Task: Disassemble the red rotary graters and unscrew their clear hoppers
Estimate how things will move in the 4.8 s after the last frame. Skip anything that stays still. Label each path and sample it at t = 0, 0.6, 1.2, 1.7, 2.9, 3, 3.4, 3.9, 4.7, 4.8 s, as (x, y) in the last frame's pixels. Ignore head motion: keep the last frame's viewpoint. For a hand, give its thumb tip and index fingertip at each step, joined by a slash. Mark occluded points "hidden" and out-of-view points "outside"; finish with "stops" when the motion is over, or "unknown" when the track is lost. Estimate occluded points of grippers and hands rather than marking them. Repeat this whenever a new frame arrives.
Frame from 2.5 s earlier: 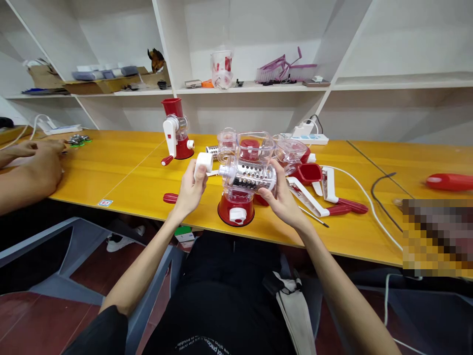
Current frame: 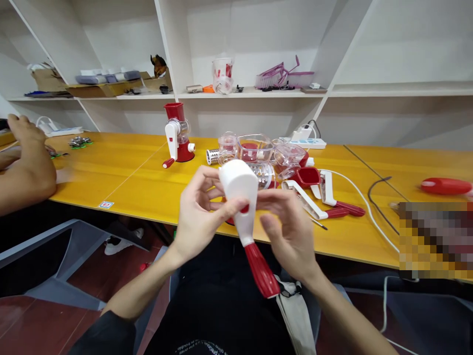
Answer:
white crank handle with red grip: (245, 217) (258, 231) (243, 228) (252, 233) (247, 204) (247, 205) (246, 203) (250, 204) stops
white crank cover plate: hidden hidden hidden (247, 245) (239, 211) (239, 212) (239, 209) (243, 211) stops
left hand: (244, 193)/(221, 182) (252, 198)/(244, 177) (254, 205)/(237, 183) (258, 212)/(248, 177) (242, 182)/(230, 183) (242, 182)/(229, 184) (238, 179)/(227, 184) (241, 182)/(233, 177) (235, 180)/(232, 177) (234, 180)/(231, 178)
right hand: (264, 213)/(259, 201) (254, 210)/(240, 221) (246, 249)/(229, 237) (253, 237)/(232, 246) (250, 224)/(254, 203) (253, 225)/(254, 204) (263, 229)/(254, 201) (260, 225)/(257, 198) (257, 223)/(257, 201) (259, 225)/(258, 202)

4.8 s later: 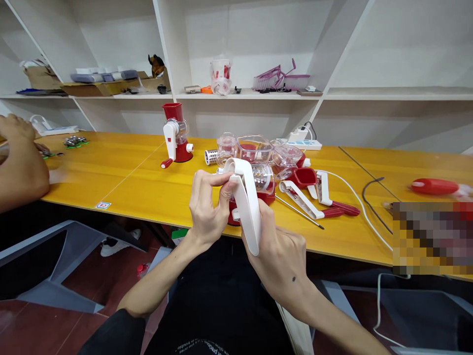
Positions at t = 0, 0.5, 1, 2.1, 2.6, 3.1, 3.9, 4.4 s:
white crank handle with red grip: (251, 204) (251, 201) (248, 198) (289, 195) (279, 189) (248, 200) (195, 174) (198, 170)
white crank cover plate: (245, 210) (244, 205) (235, 179) (220, 210) (186, 191) stops
metal grating drum: (261, 177) (261, 177) (261, 177) (261, 177) (261, 177) (261, 177) (261, 177) (251, 174)
left hand: (235, 180)/(232, 179) (234, 180)/(233, 179) (250, 183)/(232, 172) (198, 171)/(201, 187) (186, 176)/(183, 181) (256, 214)/(254, 200) (196, 181)/(191, 177) (201, 166)/(197, 165)
right hand: (259, 224)/(258, 202) (264, 225)/(258, 200) (265, 224)/(257, 192) (274, 216)/(297, 197) (263, 216)/(278, 190) (238, 234)/(253, 201) (270, 204)/(266, 188) (264, 186)/(273, 169)

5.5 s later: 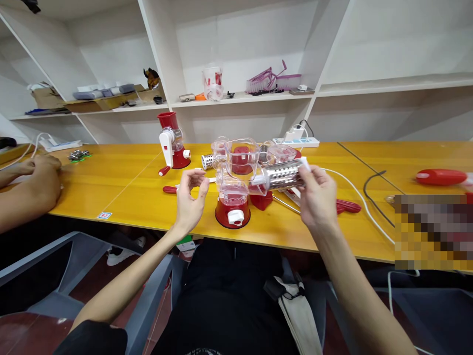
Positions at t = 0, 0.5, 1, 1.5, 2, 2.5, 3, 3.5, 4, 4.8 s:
metal grating drum: (282, 177) (239, 219) (166, 191) stops
clear plastic hopper: (238, 172) (238, 172) (238, 172) (238, 172) (235, 171) (222, 178) (219, 173) stops
red grater base: (233, 212) (233, 212) (233, 212) (233, 212) (229, 213) (220, 219) (221, 214) stops
left hand: (209, 180)/(205, 176) (249, 259)/(219, 196) (172, 191)/(159, 181) (171, 195)/(156, 182) (234, 203)/(226, 182) (226, 212)/(211, 192) (225, 205)/(221, 188) (227, 210)/(221, 188) stops
right hand: (304, 164)/(297, 169) (269, 208)/(255, 211) (275, 191)/(266, 190) (246, 192)/(262, 173) (252, 181)/(244, 183) (219, 208)/(250, 170) (222, 200)/(241, 167) (219, 202)/(242, 166) (221, 199)/(239, 169) (228, 190)/(236, 176)

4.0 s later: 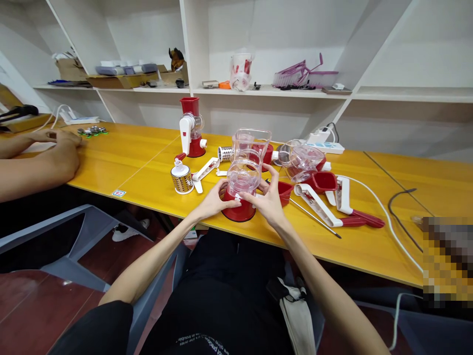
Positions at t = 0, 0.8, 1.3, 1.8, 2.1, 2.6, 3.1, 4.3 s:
clear plastic hopper: (248, 164) (248, 165) (247, 165) (249, 164) (249, 161) (271, 148) (292, 182) (296, 208)
red grater base: (239, 207) (239, 208) (237, 208) (238, 206) (239, 206) (240, 201) (234, 185) (221, 181)
left hand: (242, 205)/(237, 182) (242, 206)/(237, 184) (242, 205)/(237, 184) (241, 206)/(239, 184) (241, 205)/(238, 184) (244, 210)/(240, 182) (241, 196)/(231, 169) (279, 218)/(286, 189)
right hand: (240, 193)/(260, 164) (248, 184)/(256, 172) (249, 185)/(257, 174) (232, 194)/(268, 158) (230, 186)/(261, 148) (255, 182)/(279, 131) (289, 209)/(287, 170) (308, 240)/(299, 230)

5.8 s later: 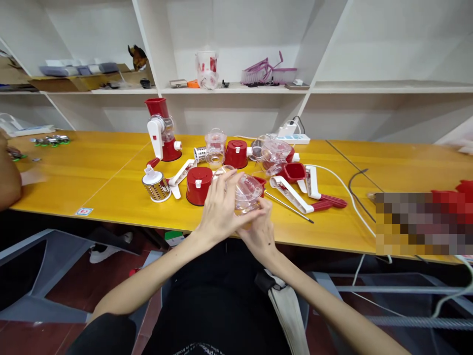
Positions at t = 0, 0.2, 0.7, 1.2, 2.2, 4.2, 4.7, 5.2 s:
clear plastic hopper: (244, 193) (231, 188) (234, 183) (238, 182) (239, 183) stops
black and yellow screwdriver: (287, 206) (287, 206) (271, 184) (325, 219) (251, 109) hidden hidden hidden
left hand: (263, 211)/(244, 174) (247, 196)/(237, 166) (244, 196)/(236, 160) (250, 195)/(237, 162) (253, 194)/(240, 170) stops
right hand: (236, 216)/(251, 197) (259, 206)/(265, 196) (259, 198)/(266, 191) (320, 201)/(315, 211) (250, 82)/(262, 116) unknown

